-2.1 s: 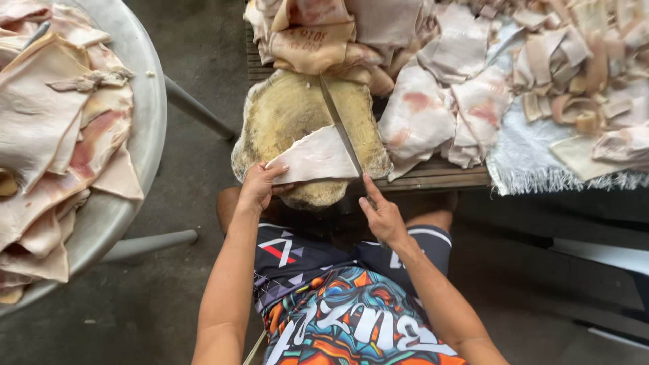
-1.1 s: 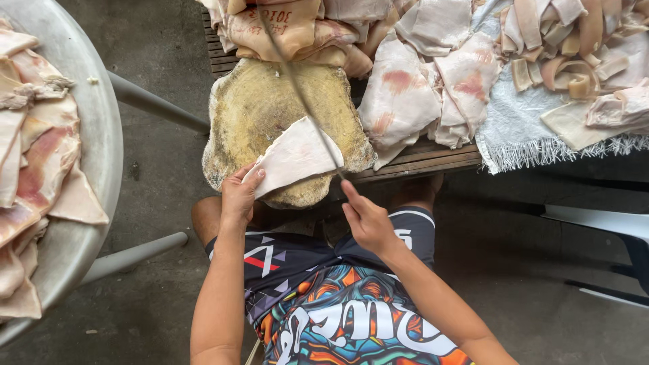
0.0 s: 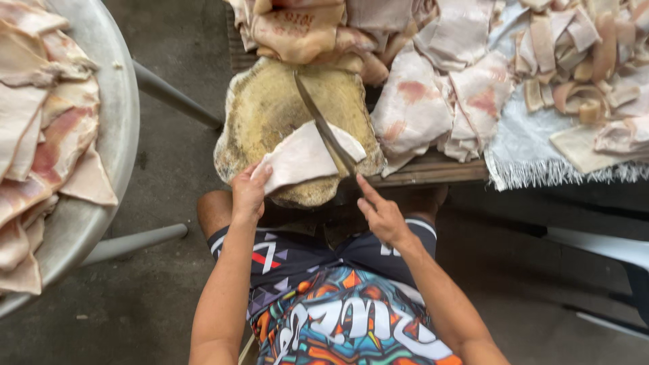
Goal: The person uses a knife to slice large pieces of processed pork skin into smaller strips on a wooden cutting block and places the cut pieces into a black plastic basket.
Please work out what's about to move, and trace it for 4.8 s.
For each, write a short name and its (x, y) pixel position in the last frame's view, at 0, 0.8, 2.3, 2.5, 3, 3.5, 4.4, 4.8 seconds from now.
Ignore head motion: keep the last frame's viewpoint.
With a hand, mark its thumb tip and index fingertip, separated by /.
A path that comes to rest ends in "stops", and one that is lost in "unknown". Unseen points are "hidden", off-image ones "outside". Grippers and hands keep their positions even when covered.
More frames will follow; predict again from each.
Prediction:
long machete-like knife: (333, 142) (349, 121) (319, 119) (311, 118) (318, 136) (302, 160) (398, 132) (390, 108)
triangular white pork skin piece: (303, 156) (306, 156) (304, 155) (311, 150) (317, 146) (319, 139) (347, 134) (351, 140)
left hand: (269, 166)/(267, 157) (275, 167)/(273, 158) (283, 162)/(281, 151) (286, 163)/(284, 156) (289, 163)/(291, 156) (281, 163)/(276, 146) (330, 174)/(377, 142) (342, 149)/(359, 130)
right hand: (357, 200)/(356, 171) (362, 224)/(375, 199) (358, 206)/(358, 174) (354, 226)/(358, 196) (347, 206)/(348, 175) (336, 217)/(331, 191) (397, 198)/(410, 171) (393, 167)/(400, 140)

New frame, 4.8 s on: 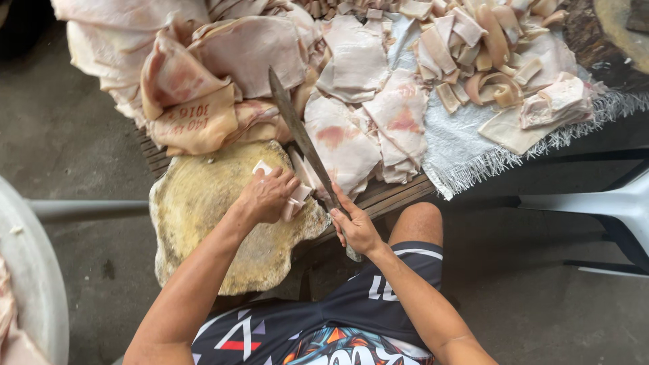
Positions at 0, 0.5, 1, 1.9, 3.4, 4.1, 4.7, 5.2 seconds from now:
long machete-like knife: (311, 157) (341, 108) (448, 88) (405, 90) (426, 92) (294, 187) (289, 191) (288, 189)
triangular white pork skin piece: (289, 193) (295, 159) hidden hidden hidden hidden hidden hidden
pale rectangular pork skin sheet: (355, 57) (355, 57) (355, 57) (346, 67) (338, 62) (210, 225) (230, 201) (214, 191)
left hand: (282, 207)/(292, 183) (307, 165)/(302, 154) (374, 119)/(366, 95) (340, 63)/(315, 57) (317, 64)/(316, 58) (230, 270)/(225, 258) (257, 224)/(234, 169) (205, 203)/(210, 182)
right hand: (334, 213)/(333, 183) (354, 174)/(360, 143) (429, 138)/(451, 116) (396, 147)/(412, 122) (416, 144)/(434, 118) (330, 237)/(324, 202) (316, 236)/(311, 203) (320, 237)/(315, 204)

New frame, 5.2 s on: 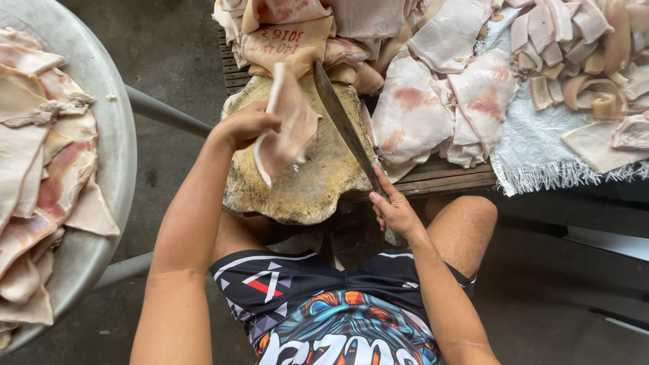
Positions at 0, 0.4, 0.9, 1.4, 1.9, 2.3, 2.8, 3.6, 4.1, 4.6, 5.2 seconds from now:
long machete-like knife: (355, 144) (355, 140) (353, 144) (354, 144) (354, 143) (355, 145) (339, 168) (322, 170) (327, 172) (348, 137) (362, 166)
pale rectangular pork skin sheet: (287, 127) (292, 153) (282, 144) (279, 152) (277, 151) (284, 149) (294, 149) (296, 151) (297, 149) (297, 149) (307, 166)
small pork fat scrap: hidden hidden hidden hidden hidden hidden (307, 157) (300, 164) (222, 155) (31, 150) (31, 150)
left hand: (280, 132)/(287, 117) (267, 141)/(268, 134) (272, 132)/(278, 122) (239, 161)/(249, 164) (316, 160)/(309, 151) (313, 150)/(316, 152) (306, 156)/(307, 152) (307, 163)/(307, 161) (224, 159)/(223, 154) (279, 156)/(269, 160) (299, 148)/(301, 132)
right hand: (371, 197)/(375, 166) (371, 195)/(374, 165) (370, 194)/(373, 166) (371, 196)/(375, 167) (372, 193)/(375, 164) (372, 196)/(375, 166) (378, 234)/(377, 202) (370, 228)/(363, 198) (361, 224)/(356, 195) (369, 192)/(371, 164) (381, 207)/(381, 183)

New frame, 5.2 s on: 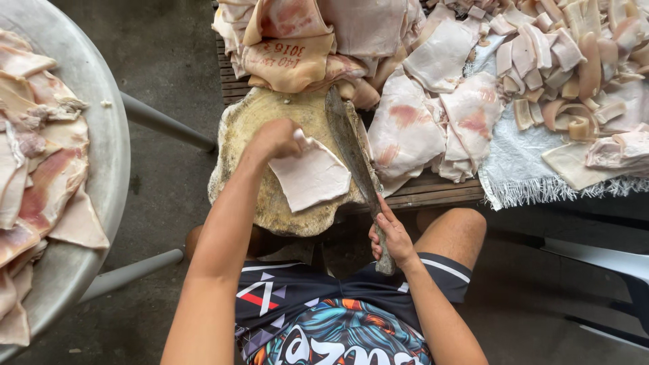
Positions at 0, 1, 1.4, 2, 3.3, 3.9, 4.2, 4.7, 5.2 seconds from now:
long machete-like knife: (361, 174) (307, 168) (341, 160) (327, 166) (310, 177) (304, 177) (339, 166) (314, 179) (323, 168)
pale rectangular pork skin sheet: (309, 172) (291, 188) (291, 189) (287, 193) (289, 191) (290, 194) (291, 191) (285, 200) (290, 189)
left hand: (300, 154)/(302, 139) (265, 202)/(259, 192) (265, 205)/(260, 194) (262, 205)/(258, 195) (267, 201)/(264, 191) (269, 195)/(267, 184) (269, 197)/(268, 189) (270, 189)/(269, 182) (267, 191)/(268, 183)
right hand: (379, 215)/(378, 192) (335, 235)/(332, 208) (362, 263)/(369, 241) (352, 233)/(354, 208) (346, 235)/(340, 211) (330, 237)/(327, 208) (360, 270)/(370, 247) (347, 231)/(344, 205) (346, 229)/(346, 201)

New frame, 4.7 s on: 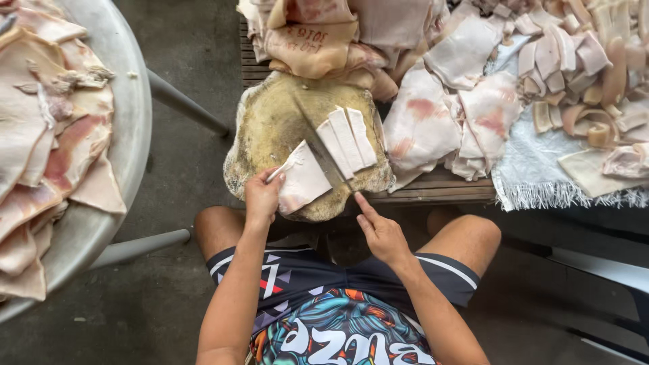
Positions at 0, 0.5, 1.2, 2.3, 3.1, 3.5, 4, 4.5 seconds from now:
long machete-like knife: (331, 158) (339, 148) (313, 150) (334, 154) (336, 153) (339, 151) (341, 148) (345, 148)
pale rectangular pork skin sheet: (300, 178) (306, 167) (305, 169) (276, 140) (298, 158) (300, 155) (301, 152) (306, 148)
bunch of white pork skin strips: (347, 140) (355, 128) (355, 128) (354, 124) (362, 120) stops
left hand: (284, 168)/(283, 161) (282, 168)/(283, 161) (287, 167)/(287, 161) (281, 157)/(275, 156) (286, 189)/(299, 173) (292, 192)/(305, 174) (291, 189)/(309, 173) (302, 169)/(302, 145)
right hand: (361, 212)/(360, 185) (358, 210)/(360, 183) (345, 223)/(344, 194) (359, 220)/(361, 194) (361, 220)/(365, 192) (362, 217)/(365, 190) (364, 216)/(367, 189) (366, 214)/(371, 186)

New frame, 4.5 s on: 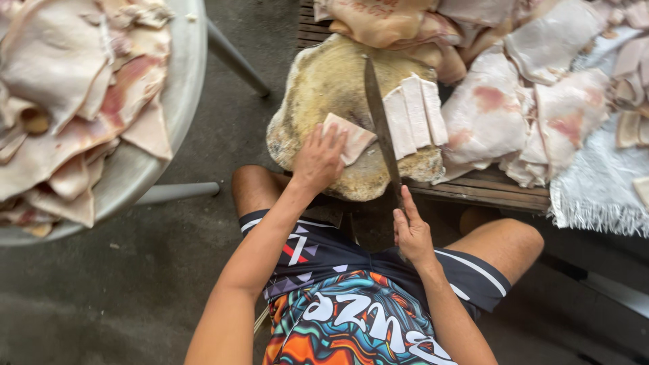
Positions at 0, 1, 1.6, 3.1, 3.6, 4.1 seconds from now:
long machete-like knife: (385, 144) (389, 151) (384, 160) (486, 128) (578, 153) (579, 118)
pale rectangular pork skin sheet: (346, 138) (334, 120) (298, 10) (316, 29) stops
bunch of white pork skin strips: (414, 116) (414, 116) (414, 116) (424, 114) (600, 82) hidden
pork skin sheet with red blotch: (570, 120) (570, 120) (570, 120) (570, 120) (570, 120) (553, 110)
left hand: (337, 158)/(341, 134) (324, 131)/(327, 122) (293, 27)/(293, 23) (392, 123)/(407, 109) (570, 110)/(569, 76) (511, 167)/(543, 153)
right hand: (395, 215)/(405, 187) (389, 212)/(408, 182) (385, 215)/(397, 193) (449, 191)/(454, 171) (506, 195)/(518, 180) (545, 161)/(551, 149)

